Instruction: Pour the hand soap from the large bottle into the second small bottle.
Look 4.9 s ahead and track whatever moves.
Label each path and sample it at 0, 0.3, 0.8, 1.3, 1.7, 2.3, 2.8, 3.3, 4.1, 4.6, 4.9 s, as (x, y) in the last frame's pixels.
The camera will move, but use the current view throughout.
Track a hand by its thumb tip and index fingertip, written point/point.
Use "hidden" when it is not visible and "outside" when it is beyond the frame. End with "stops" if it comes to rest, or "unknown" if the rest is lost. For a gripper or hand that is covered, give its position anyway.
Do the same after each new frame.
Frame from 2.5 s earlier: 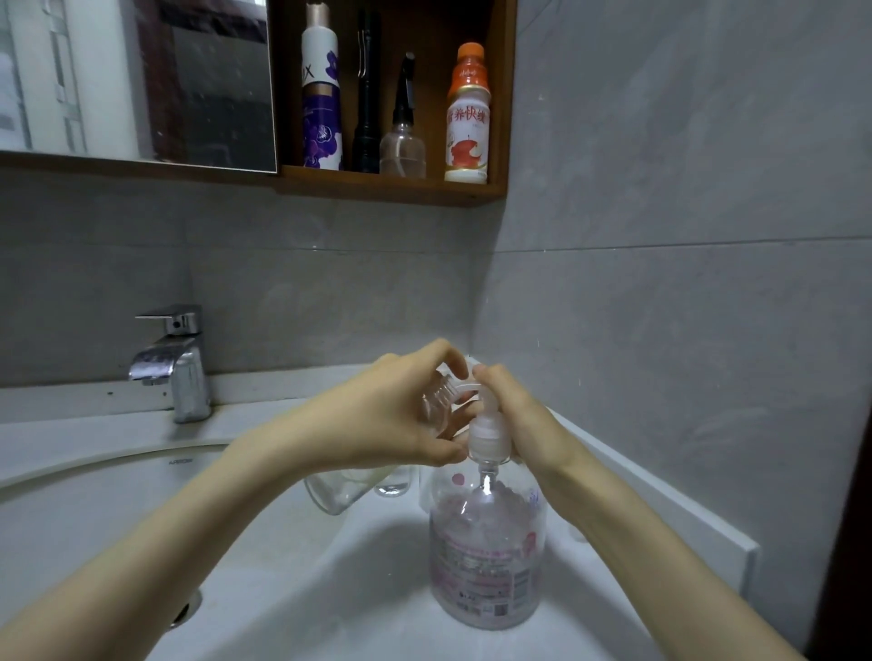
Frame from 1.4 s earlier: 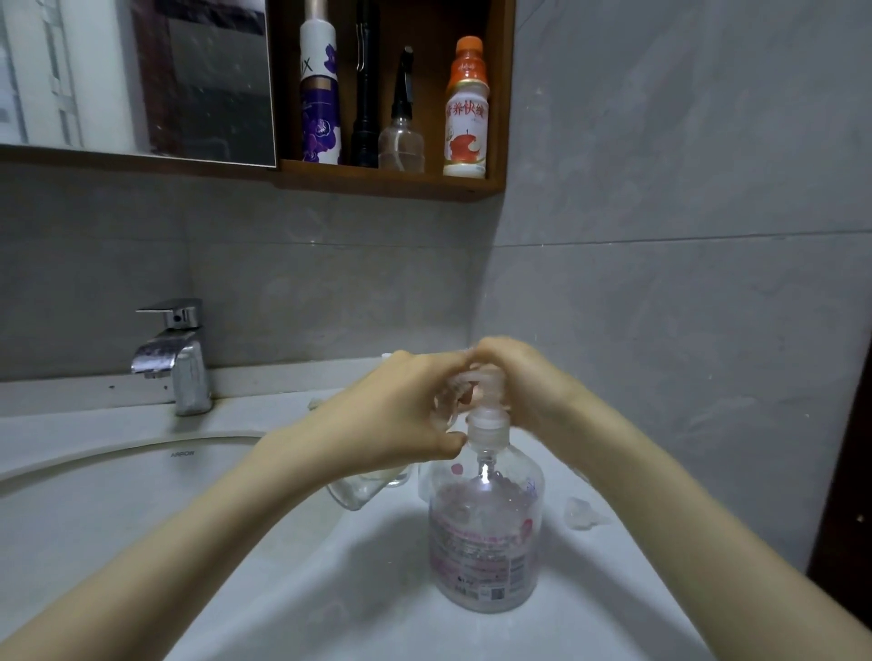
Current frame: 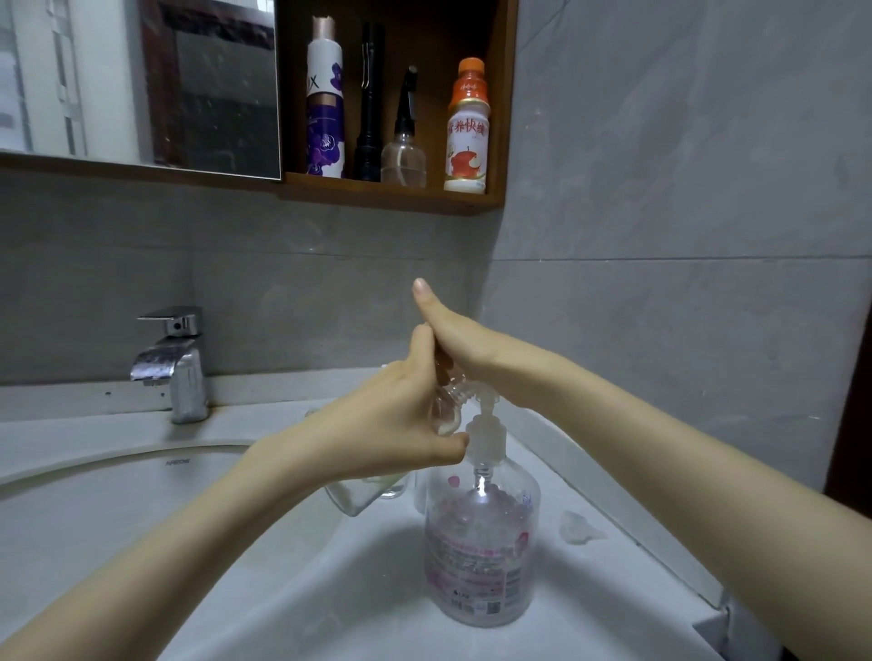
small clear bottle: (395, 448) (397, 445) (395, 446) (393, 449) (393, 456) (389, 447) (386, 453) (391, 451) (393, 451) (393, 457) (386, 428)
left hand: (466, 431)/(451, 372) (467, 426)/(452, 356) (466, 436)/(445, 383) (464, 435)/(445, 384) (464, 442)/(445, 389) (455, 439)/(443, 385) (453, 441)/(440, 388) (456, 440)/(443, 387) (473, 459)/(448, 383) (451, 464)/(452, 396) (461, 449)/(482, 389)
right hand: (412, 278)/(432, 359) (408, 271)/(432, 356) (474, 339)/(472, 364) (457, 422)/(480, 389) (461, 431)/(473, 395) (451, 435)/(472, 391) (453, 434)/(469, 388) (454, 431)/(476, 390) (453, 431)/(469, 385) (453, 432)/(476, 387) (465, 413)/(476, 391)

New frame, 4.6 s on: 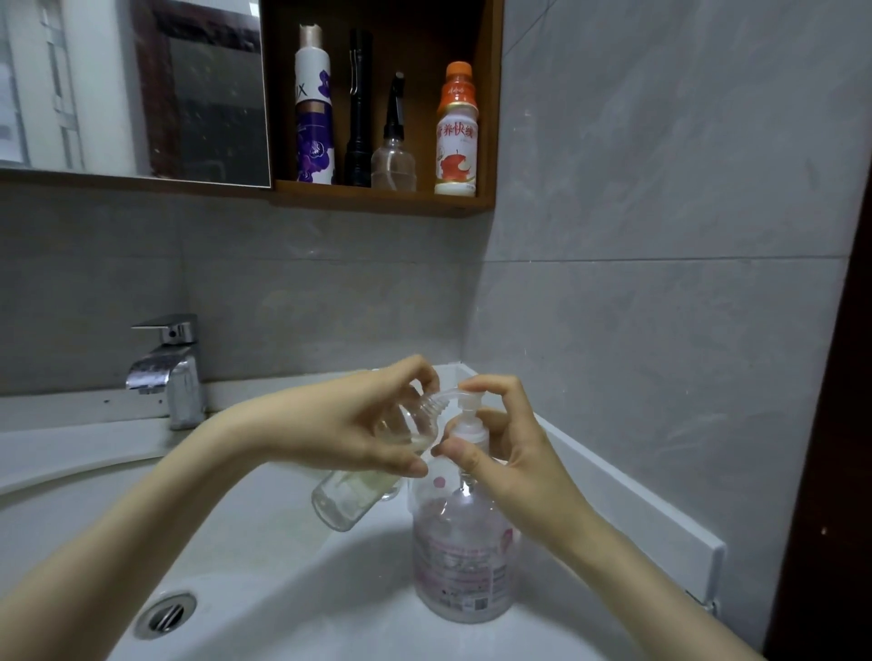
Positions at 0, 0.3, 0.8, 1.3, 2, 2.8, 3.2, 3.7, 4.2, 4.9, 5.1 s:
small clear bottle: (377, 463) (369, 435) (377, 446) (375, 457) (377, 453) (377, 464) stops
left hand: (434, 470)/(436, 402) (442, 455)/(465, 395) (449, 452)/(441, 410) (446, 460)/(427, 426) (442, 449)/(429, 420) (446, 466)/(423, 429) (449, 463)/(427, 427) (451, 477)/(431, 435) (446, 467)/(430, 426) stops
right hand: (437, 438)/(457, 393) (447, 419)/(458, 397) (426, 331)/(423, 364) (432, 376)/(417, 386) (418, 382)/(416, 392) (426, 390)/(416, 399) (419, 374)/(417, 386) (421, 390)/(418, 401) (419, 403)/(411, 411) (420, 416)/(416, 416) (421, 408)/(415, 414)

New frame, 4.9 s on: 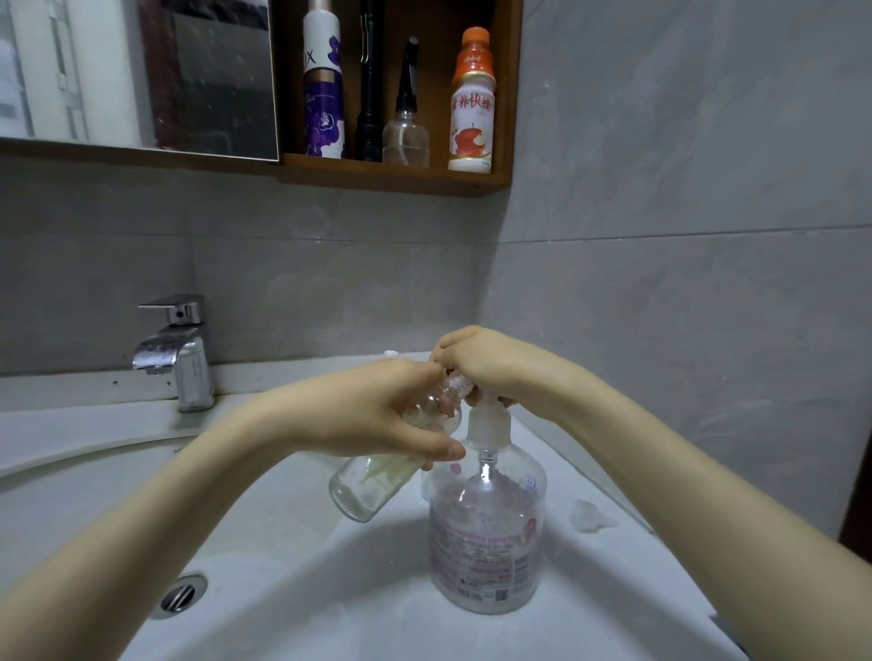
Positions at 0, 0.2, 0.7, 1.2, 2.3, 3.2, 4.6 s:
right hand: (435, 397)/(430, 397) (435, 389)/(429, 395) (435, 391)/(428, 397) (433, 389)/(430, 396) (445, 378)/(435, 385) (439, 390)/(434, 396) (433, 403)/(434, 404)

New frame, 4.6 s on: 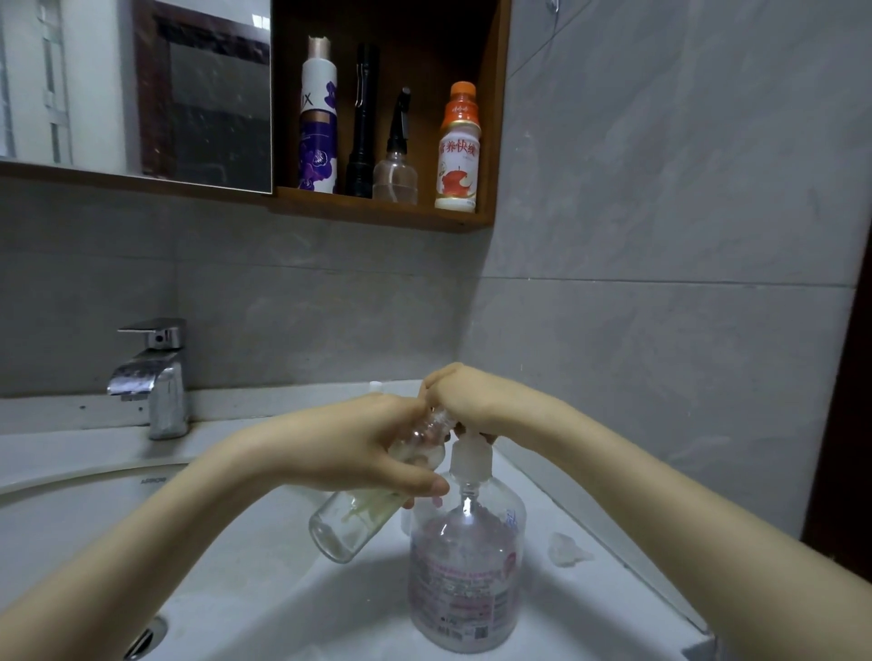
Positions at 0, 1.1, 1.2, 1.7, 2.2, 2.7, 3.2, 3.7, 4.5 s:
right hand: (419, 435)/(421, 436) (422, 444)/(430, 440) (428, 435)/(430, 436) (429, 429)/(426, 433) (424, 439)/(427, 443) (427, 423)/(424, 434) (425, 440)/(423, 442) (426, 428)/(426, 435) (428, 412)/(421, 419)

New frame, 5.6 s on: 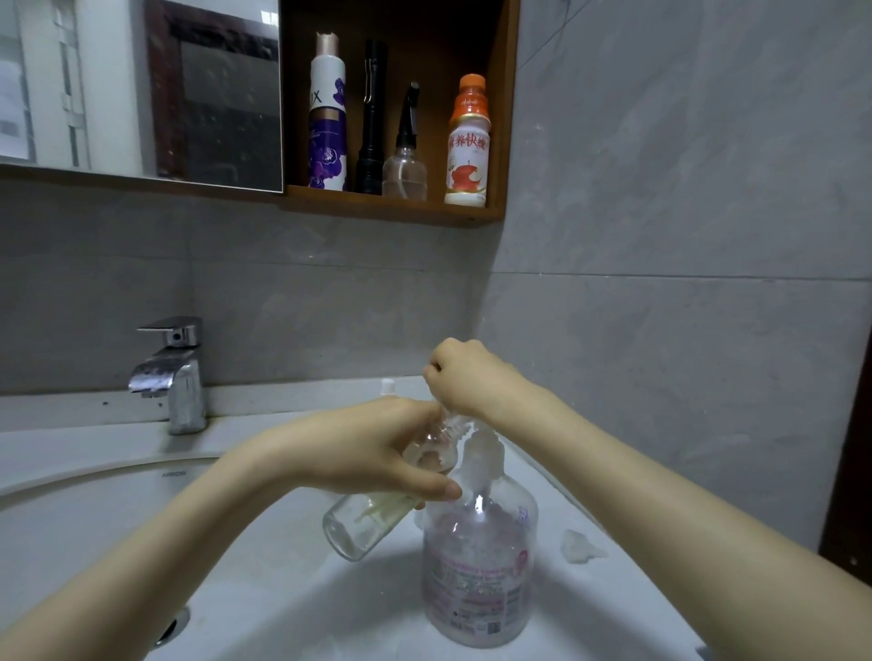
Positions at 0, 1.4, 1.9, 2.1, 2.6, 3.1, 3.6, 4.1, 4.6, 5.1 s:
small clear bottle: (390, 493) (383, 479) (385, 473) (385, 475) (386, 481) stops
left hand: (464, 486)/(425, 452) (462, 478)/(420, 443) (460, 469)/(418, 437) (459, 470)/(414, 438) (462, 477)/(416, 441) (461, 475)/(414, 442) (459, 478)/(420, 445) stops
right hand: (437, 368)/(438, 379) (437, 353)/(444, 370) (439, 345)/(450, 359) (437, 345)/(448, 359) (443, 356)/(447, 367) (438, 346)/(448, 361) (442, 367)/(442, 379) (441, 345)/(452, 363) stops

